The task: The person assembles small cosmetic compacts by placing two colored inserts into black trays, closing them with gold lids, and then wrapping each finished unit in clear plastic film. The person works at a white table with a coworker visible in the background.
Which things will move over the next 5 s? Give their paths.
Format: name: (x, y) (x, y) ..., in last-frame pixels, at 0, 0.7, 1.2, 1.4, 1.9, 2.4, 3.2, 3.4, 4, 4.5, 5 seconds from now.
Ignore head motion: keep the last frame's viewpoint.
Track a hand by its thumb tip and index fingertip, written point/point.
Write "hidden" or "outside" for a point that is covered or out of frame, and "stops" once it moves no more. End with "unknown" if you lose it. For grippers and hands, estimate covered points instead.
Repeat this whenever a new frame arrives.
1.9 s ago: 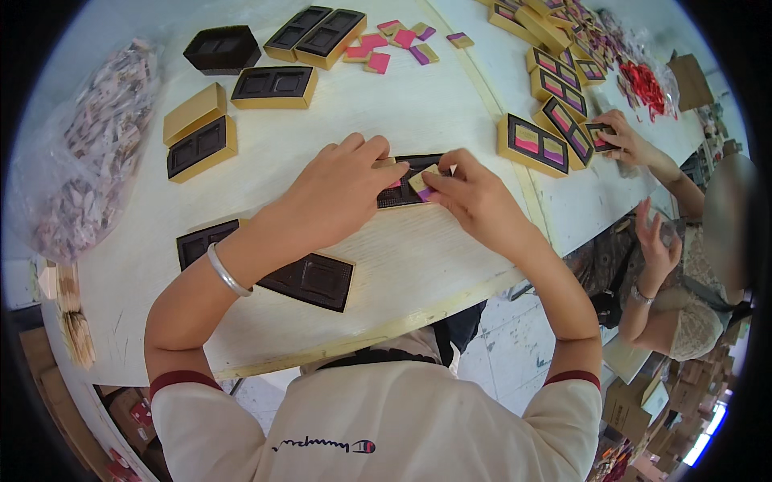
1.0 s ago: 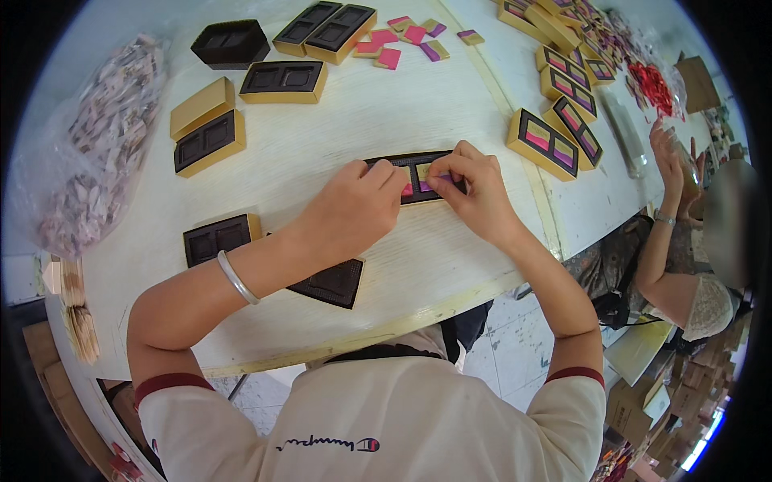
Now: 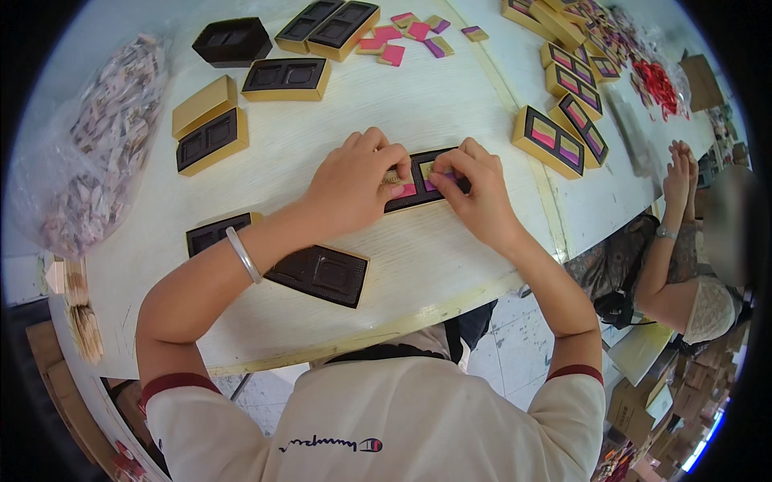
gold box with black tray: (419, 180) (498, 143) (603, 150) stops
gold box with black tray: (316, 272) (337, 266) (407, 186) (407, 186) (407, 186) (407, 186) (402, 187) (401, 187) (405, 192) (537, 137) (534, 137)
gold box with black tray: (223, 236) (223, 236) (223, 236) (223, 236) (223, 236) (223, 236) (223, 236) (223, 236) (223, 236) (319, 207) (400, 170)
pink and gold square insert: (402, 183) (493, 146) (508, 147) stops
purple and gold square insert: (433, 176) (526, 152) hidden hidden hidden (617, 161) stops
pink and gold square insert: (392, 54) (392, 54) (392, 54) (386, 59) (365, 76) (371, 166) (383, 193) (385, 192) (383, 196) (525, 132) (524, 131)
purple and gold square insert: (438, 47) (438, 47) (438, 47) (439, 49) (441, 55) (459, 156) (424, 189) (421, 185) (423, 186) (555, 139) (553, 141)
pink and gold square insert: (370, 46) (370, 46) (370, 46) (370, 46) (370, 46) (370, 46) (370, 46) (370, 46) (370, 46) (370, 46) (359, 86)
left hand: (394, 187)/(397, 173) (324, 292)/(333, 225) (409, 105)/(396, 74) (402, 67)/(395, 58) (361, 77)/(366, 76) (368, 186)/(378, 142) (371, 209)/(381, 188) (372, 206)/(380, 190) (321, 240)/(333, 181) (323, 246)/(318, 180) (374, 72)/(367, 66)
right hand: (433, 179)/(439, 175) (522, 180)/(515, 132) (440, 50)/(434, 30) (419, 43)/(418, 29) (448, 65)/(443, 48) (464, 182)/(461, 146) (444, 201)/(431, 186) (433, 191)/(425, 179) (437, 216)/(431, 183) (554, 168)/(557, 134) (422, 46)/(419, 26)

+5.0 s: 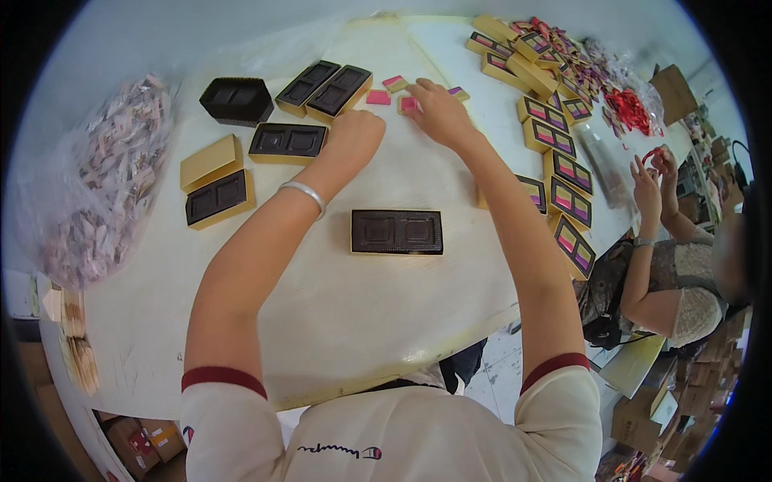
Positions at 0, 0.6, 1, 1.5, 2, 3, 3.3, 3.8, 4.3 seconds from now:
gold box with black tray: (397, 233) (397, 233) (397, 233) (400, 232) (396, 234) (407, 245) (492, 206) (502, 202) (502, 202)
gold box with black tray: (288, 142) (288, 142) (288, 142) (288, 142) (288, 142) (288, 142) (292, 143) (365, 202) (360, 205)
pink and gold square insert: (520, 180) (537, 171) stops
pink and gold square insert: (358, 159) (352, 213) (372, 248) (379, 241) (379, 234) (388, 244) (481, 206) (496, 203) (496, 203)
purple and gold square insert: (431, 102) (439, 120) (428, 245) (423, 241) (415, 231) (426, 244) (511, 206) (515, 202) (520, 197)
purple and gold square insert: (458, 94) (458, 94) (458, 94) (458, 94) (458, 94) (458, 94) (458, 94) (451, 128) (438, 180)
left hand: (371, 135)/(365, 129) (345, 215)/(358, 188) (369, 242)/(384, 237) (377, 244)/(380, 232) (381, 243)/(388, 224) (375, 246)/(375, 220) (296, 170)/(298, 125) (381, 199)/(372, 156) (418, 116)/(410, 111)
right hand: (414, 109)/(411, 89) (446, 135)/(441, 116) (433, 264)/(436, 241) (422, 257)/(431, 241) (415, 237)/(419, 231) (433, 265)/(435, 231) (513, 226)/(514, 199) (448, 107)/(451, 91) (442, 195)/(434, 164)

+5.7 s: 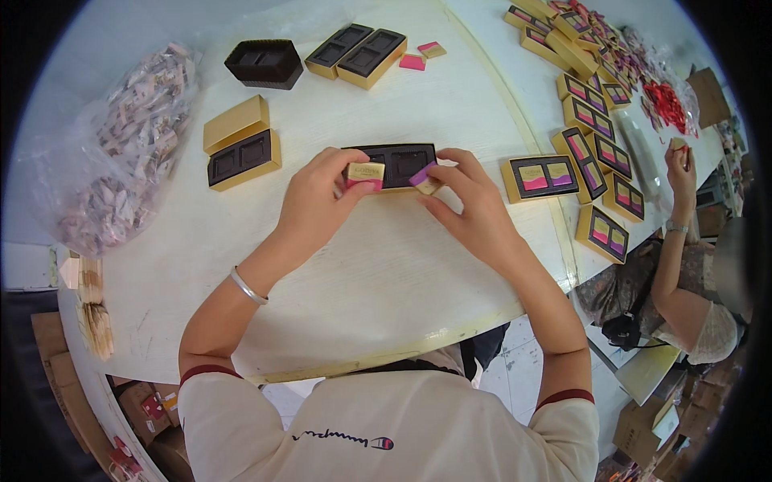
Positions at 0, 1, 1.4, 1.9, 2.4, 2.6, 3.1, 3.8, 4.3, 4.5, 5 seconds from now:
gold box with black tray: (388, 166) (389, 166) (386, 180) (394, 180) (397, 185) (396, 184) (396, 181) (534, 160) stops
gold box with black tray: (373, 57) (373, 57) (373, 57) (373, 57) (373, 57) (373, 57) (373, 57) (385, 69) (363, 210) (395, 195) (395, 195)
pink and gold square insert: (365, 176) (366, 168) (370, 178) (375, 183) (379, 186) (378, 184) (376, 181) (521, 157) stops
purple and gold square insert: (426, 178) (411, 144) (418, 178) (413, 189) (417, 181) (416, 178) (417, 181) (551, 163) stops
pink and gold square insert: (413, 63) (413, 63) (413, 63) (413, 63) (413, 63) (413, 63) (413, 63) (413, 63) (421, 81) (470, 98) (397, 224)
left hand: (374, 188)/(363, 164) (361, 196)/(368, 168) (356, 201)/(374, 174) (367, 192)/(376, 174) (381, 195)/(385, 181) (381, 194)/(385, 180) (376, 201)/(377, 157) (369, 97)/(361, 69) (346, 255)/(346, 213) (408, 192)/(393, 115) (390, 235)/(412, 198)
right hand: (427, 202)/(431, 175) (427, 139)/(391, 126) (423, 187)/(421, 167) (410, 209)/(421, 188) (414, 188)/(421, 174) (413, 183)/(420, 166) (424, 186)/(430, 136) (549, 180)/(544, 138) (429, 92)/(428, 89) (473, 97)/(434, 103) (416, 207)/(377, 215)

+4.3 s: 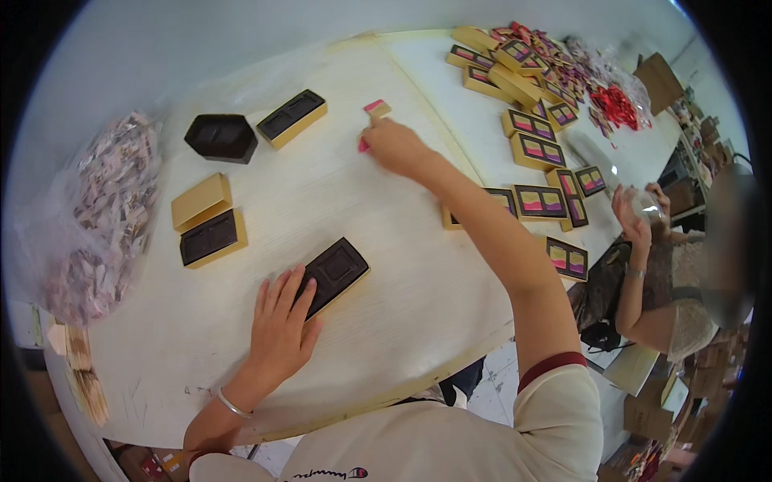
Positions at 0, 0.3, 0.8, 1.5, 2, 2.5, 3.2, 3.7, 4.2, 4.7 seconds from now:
gold box with black tray: (326, 278) (351, 268) (351, 268) (351, 268) (351, 268) (351, 268) (351, 268) (358, 278) stops
pink and gold square insert: (365, 143) (406, 176) (352, 305) (299, 292) hidden hidden (338, 292) (343, 284) stops
purple and gold square insert: hidden hidden hidden hidden hidden hidden (430, 106) (379, 278) (375, 268) (378, 264)
left hand: (317, 322)/(310, 284) (360, 267)/(337, 198) (351, 307)/(365, 273) (301, 315)/(310, 288) (313, 321)/(324, 303) (309, 345)/(306, 322) (341, 313)/(333, 291) (348, 302)/(347, 287) (353, 296)/(349, 284) (333, 280)/(326, 264)
right hand: (375, 150)/(374, 147) (411, 167)/(376, 175) (368, 284)/(336, 292) (540, 28)/(531, 26) (567, 93)/(569, 90) (550, 76)/(552, 79) (442, 133)/(427, 127) (387, 273)/(389, 261) (380, 268)/(394, 246) (405, 253)/(411, 228)

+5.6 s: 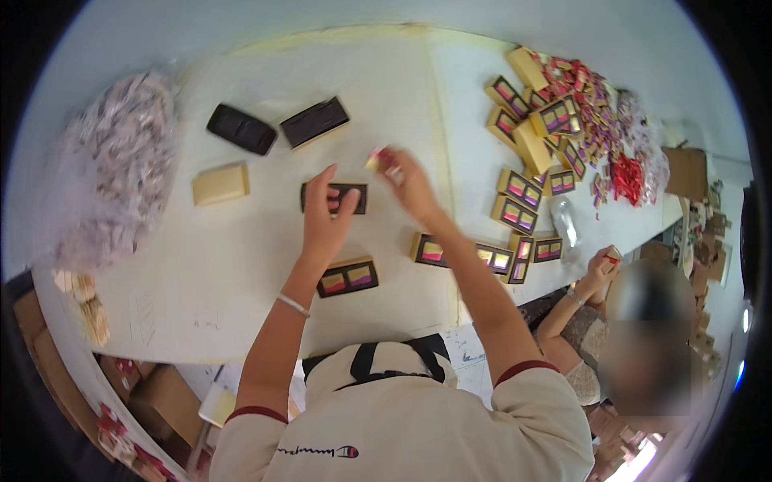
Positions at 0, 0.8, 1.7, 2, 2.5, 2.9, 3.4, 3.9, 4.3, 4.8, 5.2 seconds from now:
gold box with black tray: (334, 199) (338, 196) (338, 196) (338, 196) (338, 196) (338, 196) (344, 193) (349, 192) (352, 193) (427, 196) (429, 201)
gold box with black tray: (315, 123) (315, 123) (315, 123) (315, 123) (315, 123) (315, 123) (315, 123) (315, 123) (315, 123) (326, 120) (368, 180)
pink and gold square insert: (378, 160) (299, 229) (309, 222) (315, 216) (320, 196) (327, 200) (333, 202) (335, 196) (340, 198) (416, 200) (418, 203)
purple and gold square insert: hidden hidden (590, 122) (426, 198) (369, 206) (366, 196) (358, 194) (363, 187) (365, 190) (441, 194) (444, 197)
left hand: (359, 196)/(342, 171) (295, 222)/(291, 219) (306, 218)/(299, 205) (305, 224)/(300, 209) (318, 200)/(311, 187) (332, 208)/(316, 200) (338, 204)/(337, 192) (340, 200)/(338, 190) (349, 202)/(346, 196) (324, 146)/(322, 109) (351, 186)/(344, 147)
right hand: (382, 175)/(384, 153) (577, 138)/(580, 138) (595, 130)/(593, 129) (437, 200)/(430, 179) (375, 214)/(374, 207) (366, 209)/(367, 198) (353, 208)/(359, 198) (357, 187)/(365, 184) (374, 187)/(381, 176) (443, 195)/(453, 188) (429, 192)/(439, 176)

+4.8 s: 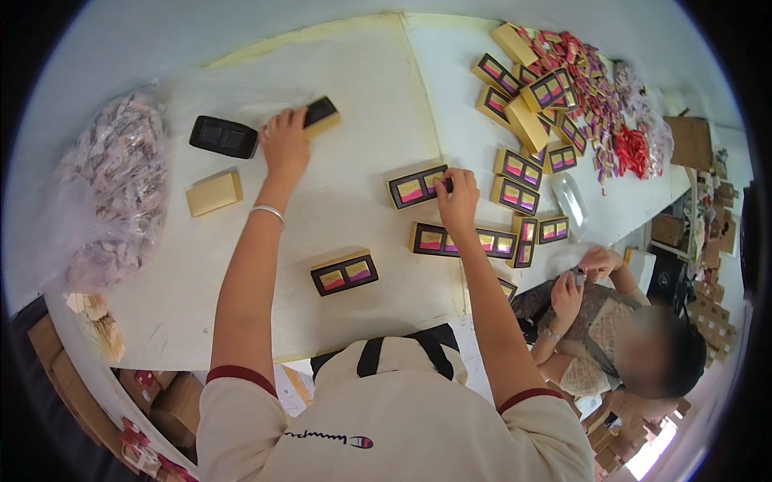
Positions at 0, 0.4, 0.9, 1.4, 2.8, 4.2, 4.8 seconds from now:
gold box with black tray: (310, 119) (355, 175) (351, 176) (372, 168) stops
gold box: (215, 193) (215, 193) (215, 193) (215, 193) (215, 193) (215, 193) (328, 199)
stack of black plastic trays: (223, 137) (223, 137) (208, 133) (227, 111) stops
pink and gold square insert: hidden hidden hidden hidden (579, 118) (384, 167) (314, 206)
purple and gold square insert: hidden hidden hidden hidden hidden (598, 135) (369, 196)
left hand: (312, 145)/(306, 108) (341, 183)/(329, 144) (239, 148)/(234, 117) (246, 138)/(210, 117) (253, 215)/(245, 210) (389, 170)/(375, 147) (323, 215)/(309, 193)
right hand: (437, 182)/(446, 175) (420, 181)/(428, 164) (351, 196)/(344, 161) (371, 187)/(371, 148) (579, 124)/(584, 120) (597, 135)/(602, 136) (371, 207)/(370, 190)

